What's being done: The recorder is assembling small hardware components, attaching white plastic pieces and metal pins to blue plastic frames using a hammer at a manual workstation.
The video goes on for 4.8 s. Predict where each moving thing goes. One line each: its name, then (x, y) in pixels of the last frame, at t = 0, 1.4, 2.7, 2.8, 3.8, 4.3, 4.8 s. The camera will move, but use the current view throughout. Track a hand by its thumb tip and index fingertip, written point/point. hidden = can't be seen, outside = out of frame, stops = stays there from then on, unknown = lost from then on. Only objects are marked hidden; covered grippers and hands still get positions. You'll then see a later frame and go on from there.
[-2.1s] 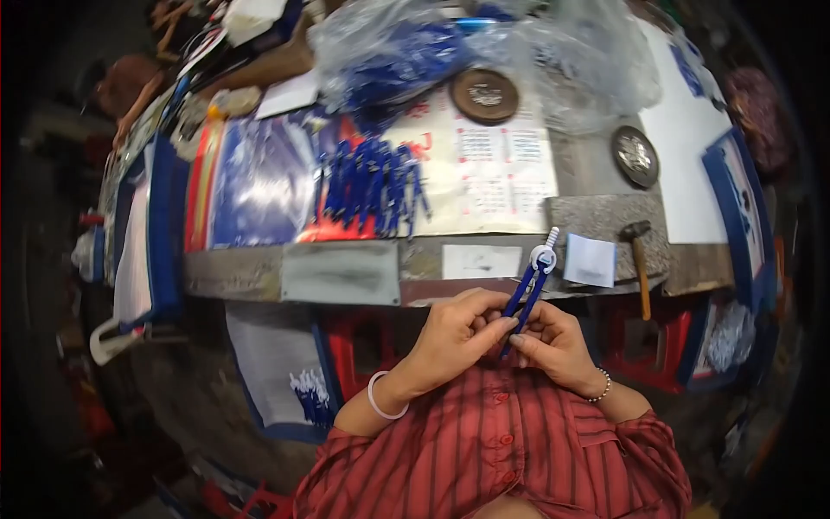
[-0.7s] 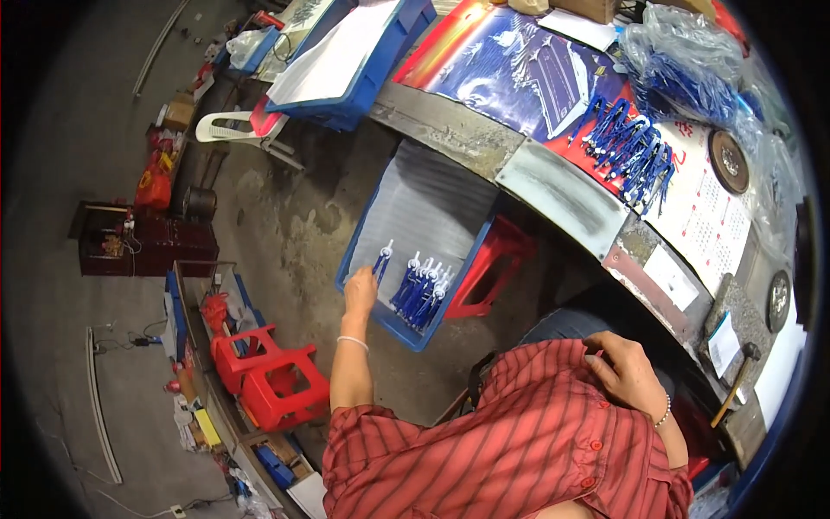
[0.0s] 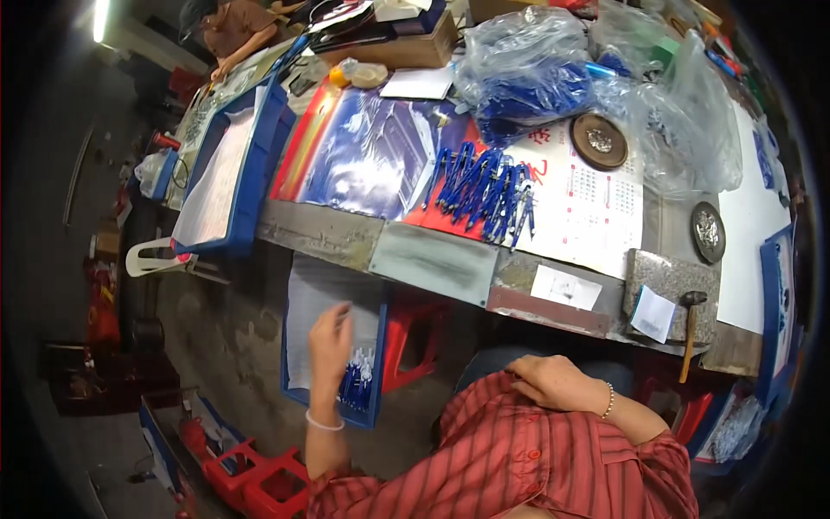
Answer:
blue plastic compass frame: hidden (433, 193) (625, 342) (624, 350) (618, 354) (620, 350) (617, 347)
white plastic compass head: hidden hidden (671, 307) (666, 314) (643, 322) (643, 318) (636, 321)
left hand: (348, 319)/(347, 307) (429, 187)/(433, 177) (634, 342)/(642, 333) (635, 345)/(643, 338) (630, 353)/(634, 336) (631, 348)/(637, 331) (626, 350)/(629, 337)
right hand: (517, 388)/(515, 372) (677, 275)/(676, 261) (686, 290)/(675, 288) (682, 295)/(670, 292) (656, 307)/(642, 311) (655, 300)/(642, 305) (649, 302)/(637, 308)

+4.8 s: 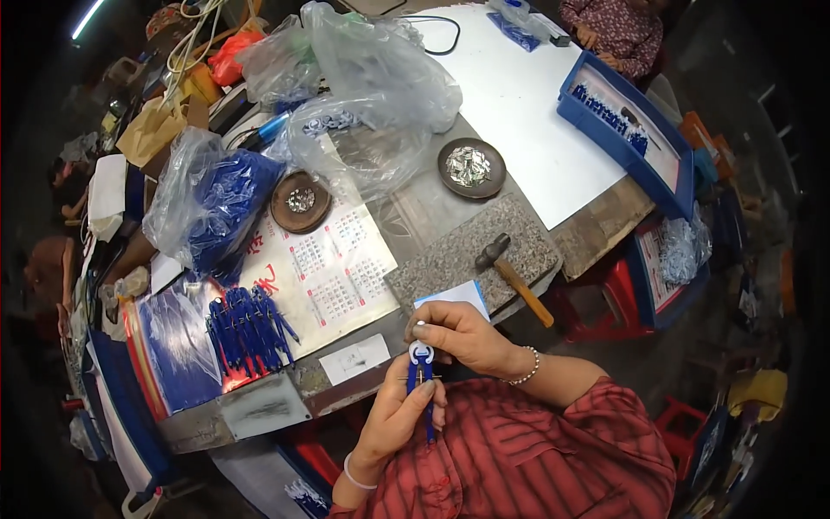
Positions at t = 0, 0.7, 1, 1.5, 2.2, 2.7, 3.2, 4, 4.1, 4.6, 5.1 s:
blue plastic compass frame: (421, 385) (432, 387) (430, 388) (424, 387) (408, 381) (404, 377) (412, 376) (425, 377) (424, 379) (421, 377) (418, 371)
white plastic compass head: (421, 350) (428, 348) (427, 351) (420, 350) (405, 343) (400, 341) (408, 340) (422, 340) (420, 341) (416, 338) (416, 334)
small metal pin: hidden hidden hidden hidden hidden hidden hidden (443, 334) (435, 341) (426, 340) (420, 348)
left hand: (430, 384)/(434, 361) (438, 384)/(440, 355) (437, 385)/(439, 356) (430, 384)/(435, 356) (417, 381)/(418, 349) (414, 376)/(413, 345) (421, 375)/(420, 345) (431, 375)/(432, 347) (431, 375)/(430, 347) (425, 373)/(426, 345) (427, 369)/(421, 341)
right hand: (417, 328)/(412, 340) (424, 325)/(419, 340) (423, 327)/(417, 340) (416, 327)/(410, 340) (484, 202)/(479, 197) (478, 159)/(478, 159) (482, 167)/(483, 166) (453, 331)/(448, 319) (447, 336)/(445, 327) (438, 340)/(426, 332) (436, 351)/(425, 341)

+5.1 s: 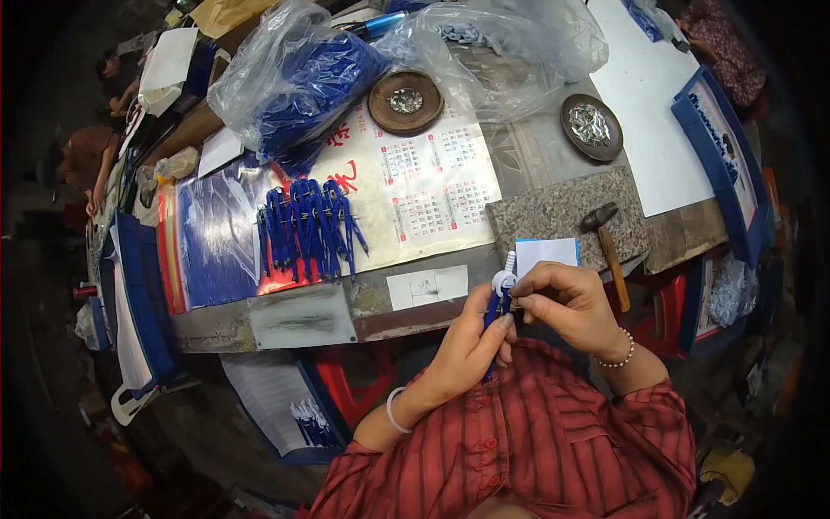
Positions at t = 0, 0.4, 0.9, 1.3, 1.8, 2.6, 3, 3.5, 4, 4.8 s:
blue plastic compass frame: (495, 319) (493, 313) (493, 310) (499, 319) (511, 330) (514, 319) (515, 309) (503, 310) (511, 313) (513, 329)
white plastic compass head: (504, 279) (502, 281) (502, 279) (509, 290) (527, 300) (519, 277) (519, 268) (507, 268) (514, 273) (518, 285)
left hand: (508, 320)/(506, 288) (504, 319)/(498, 283) (499, 317)/(489, 276) (505, 328)/(500, 291) (525, 338)/(526, 306) (522, 317)/(528, 285) (526, 308)/(527, 281) (513, 307)/(516, 278) (521, 312)/(525, 281) (522, 327)/(526, 295)
right hand: (528, 303)/(519, 290) (516, 303)/(516, 291) (516, 303)/(514, 290) (520, 311)/(519, 279) (519, 318)/(511, 292) (601, 236)/(593, 231) (618, 154)/(616, 146) (591, 124)/(589, 121) (607, 134)/(603, 132) (559, 284)/(556, 275)

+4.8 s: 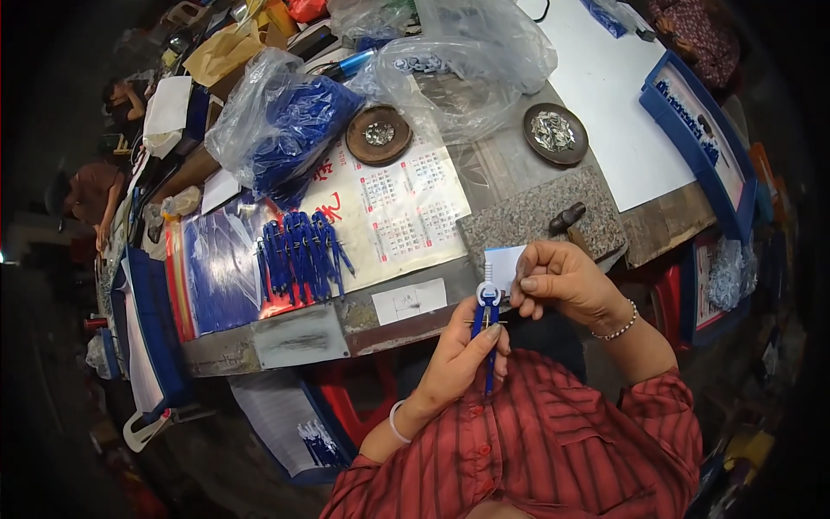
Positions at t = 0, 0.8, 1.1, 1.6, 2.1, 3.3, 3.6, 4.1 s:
blue plastic compass frame: (488, 332) (487, 333) (488, 333) (490, 331) (487, 326) (504, 343) (502, 342) (498, 336)
white plastic compass head: (489, 291) (486, 292) (486, 291) (488, 291) (486, 289) (509, 303) (506, 301) (504, 294)
small metal pin: (519, 280) (500, 298) (498, 297) (500, 299) hidden hidden hidden hidden
left hand: (495, 329)/(499, 300) (496, 329)/(502, 309) (497, 328)/(501, 309) (498, 327)/(501, 309) (497, 326)/(494, 299) (511, 341)/(520, 316) (510, 338)/(519, 322) (505, 332)/(513, 309)
right hand: (524, 284)/(522, 277) (508, 298)/(507, 297) (506, 300)/(507, 297) (509, 302)/(513, 296) (504, 320)/(504, 303) (513, 292)/(496, 299) (511, 286)/(492, 295) (505, 295)/(488, 286)

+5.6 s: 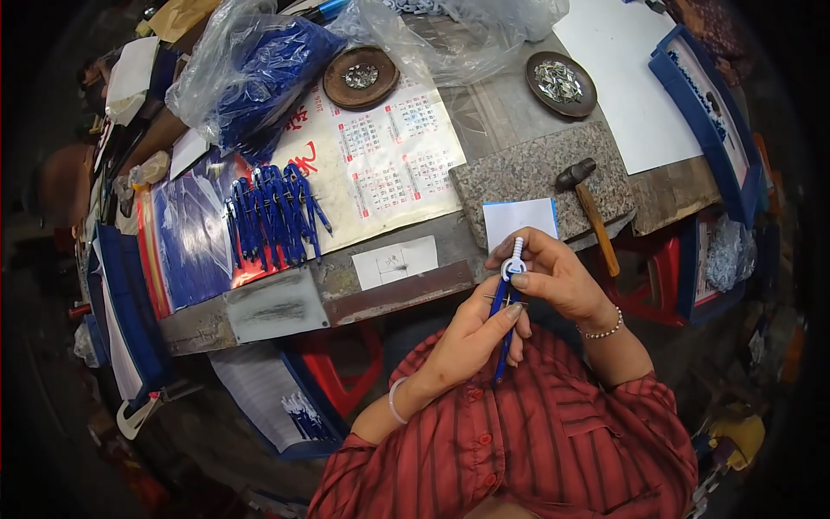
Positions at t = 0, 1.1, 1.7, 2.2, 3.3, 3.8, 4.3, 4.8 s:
blue plastic compass frame: (506, 311) (518, 287) (518, 286) (516, 285) (518, 285) (517, 286) (516, 287) (509, 294)
white plastic compass head: (514, 266) (519, 245) (522, 245) (519, 243) (520, 244) (521, 244) (520, 242) (514, 248)
hammer with wooden handle: (591, 209) (584, 250) (578, 278) (582, 291) (582, 284) (590, 286) (552, 279) (588, 203)
left hand: (516, 305)/(523, 282) (525, 277)/(535, 275) (524, 276)/(534, 289) (524, 277)/(535, 286) (523, 278)/(532, 288) (524, 276)/(533, 287) (522, 277)/(533, 273) (516, 286)/(531, 280)
right hand: (516, 280)/(500, 252) (590, 269)/(589, 235) (580, 304)/(576, 259) (577, 308)/(571, 262) (585, 317)/(582, 269) (574, 301)/(573, 253) (564, 302)/(559, 255) (600, 235)/(598, 201)

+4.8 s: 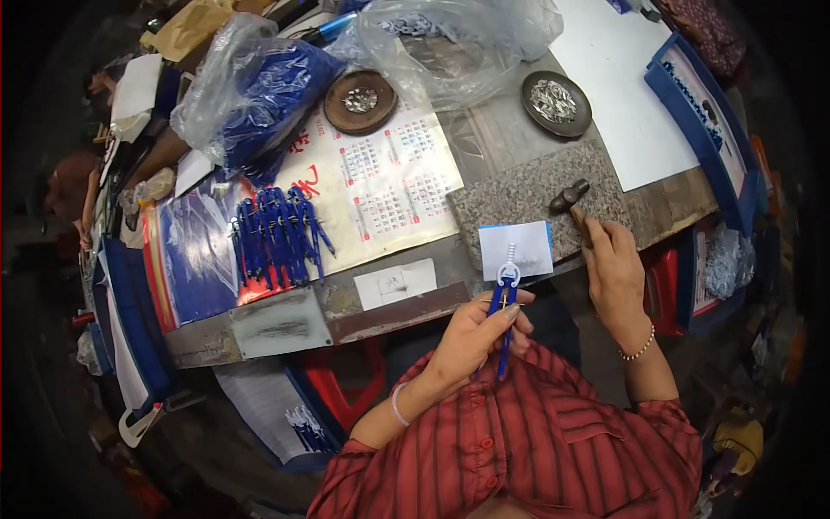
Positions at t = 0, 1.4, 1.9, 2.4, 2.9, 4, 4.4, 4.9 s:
blue plastic compass frame: (504, 314) (492, 275) (494, 262) (493, 270) (453, 311) (360, 350) (337, 379) (284, 441)
white plastic compass head: (508, 270) (499, 214) (497, 206) (495, 212) (449, 256) (341, 312) (319, 354) (275, 428)
left hand: (510, 307)/(525, 299) (482, 301)/(481, 287) (486, 292)/(483, 280) (482, 302)/(479, 290) (448, 343)/(448, 330) (363, 370)/(360, 363) (339, 391)/(331, 384) (289, 442)/(285, 441)
right hand: (593, 254)/(592, 221) (500, 307)/(490, 298) (503, 298)/(492, 293) (502, 307)/(490, 302) (464, 345)/(455, 343) (374, 372)/(376, 367) (356, 402)/(359, 395) (370, 416)/(368, 408)

